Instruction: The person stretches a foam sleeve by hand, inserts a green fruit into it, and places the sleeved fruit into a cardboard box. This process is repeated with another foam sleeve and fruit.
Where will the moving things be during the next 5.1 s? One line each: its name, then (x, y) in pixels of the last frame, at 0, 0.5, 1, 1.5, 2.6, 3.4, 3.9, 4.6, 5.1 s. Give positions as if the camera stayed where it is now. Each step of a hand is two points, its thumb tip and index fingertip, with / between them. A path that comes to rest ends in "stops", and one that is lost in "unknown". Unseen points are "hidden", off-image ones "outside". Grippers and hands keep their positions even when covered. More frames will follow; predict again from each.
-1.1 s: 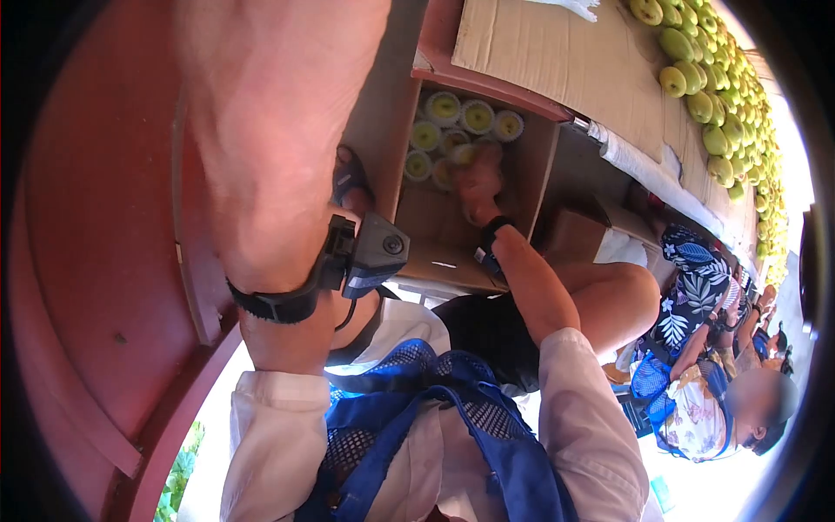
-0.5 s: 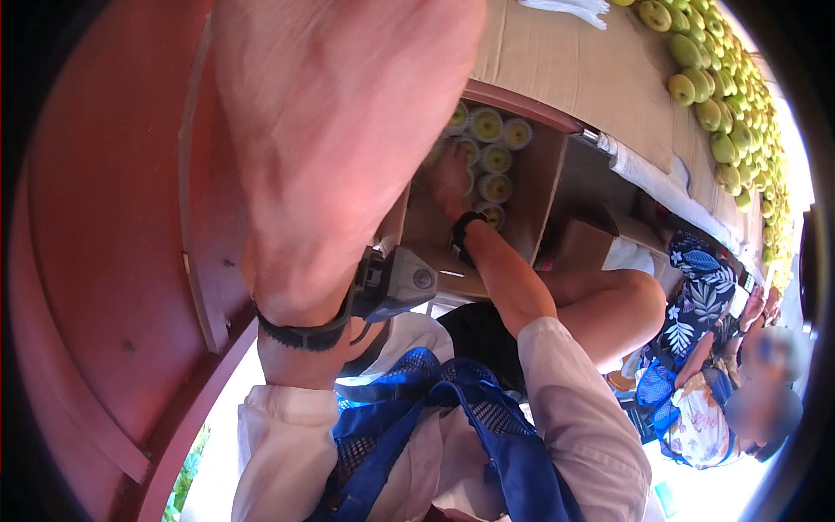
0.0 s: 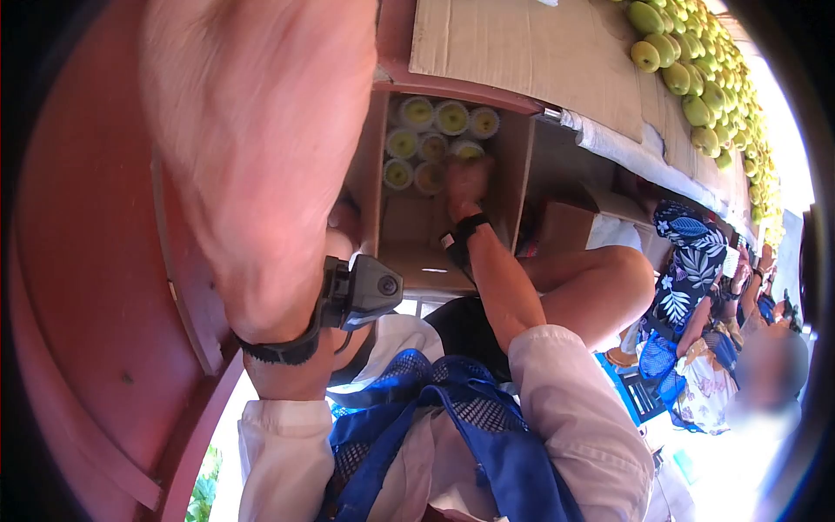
white foam net sleeve: hidden hidden hidden outside outside outside (512, 11) outside (583, 15)
left hand: (301, 4)/outside outside outside outside unknown
right hand: (446, 157)/(476, 151) (459, 146)/(488, 159) (472, 150)/(484, 149) (458, 164)/(464, 157) (570, 219)/(549, 209) (535, 4)/outside (556, 31)/(550, 20) (633, 33)/(625, 27) (647, 43)/(631, 32)

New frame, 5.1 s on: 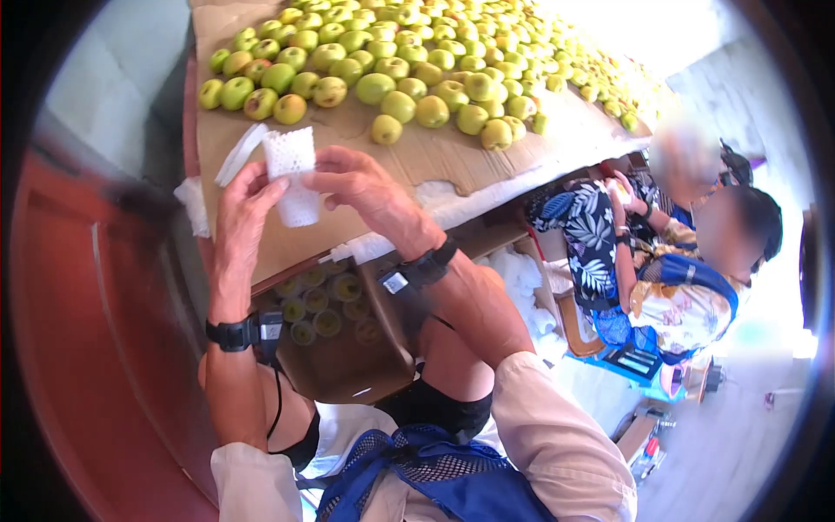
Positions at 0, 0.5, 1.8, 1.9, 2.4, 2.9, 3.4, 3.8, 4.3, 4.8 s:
white foam net sleeve: (292, 175) (284, 177) (284, 177) (287, 175) (288, 193) (256, 176) (286, 178) (281, 185) (293, 173) (291, 173)
left hand: (284, 179)/(284, 163) (279, 175)/(281, 164) (249, 181)/(256, 168) (241, 178)/(249, 164) (259, 203)/(264, 182) (234, 196)/(230, 179) (261, 194)/(257, 175) (232, 184)/(256, 171) (262, 196)/(263, 182) (236, 180)/(253, 161)
right hand: (311, 178)/(307, 172) (302, 174)/(309, 169) (298, 170)/(291, 166) (300, 169)/(293, 161) (297, 182)/(278, 160) (252, 208)/(263, 173) (291, 179)/(280, 170) (296, 159)/(279, 171) (313, 140)/(291, 153) (313, 139)/(284, 149)

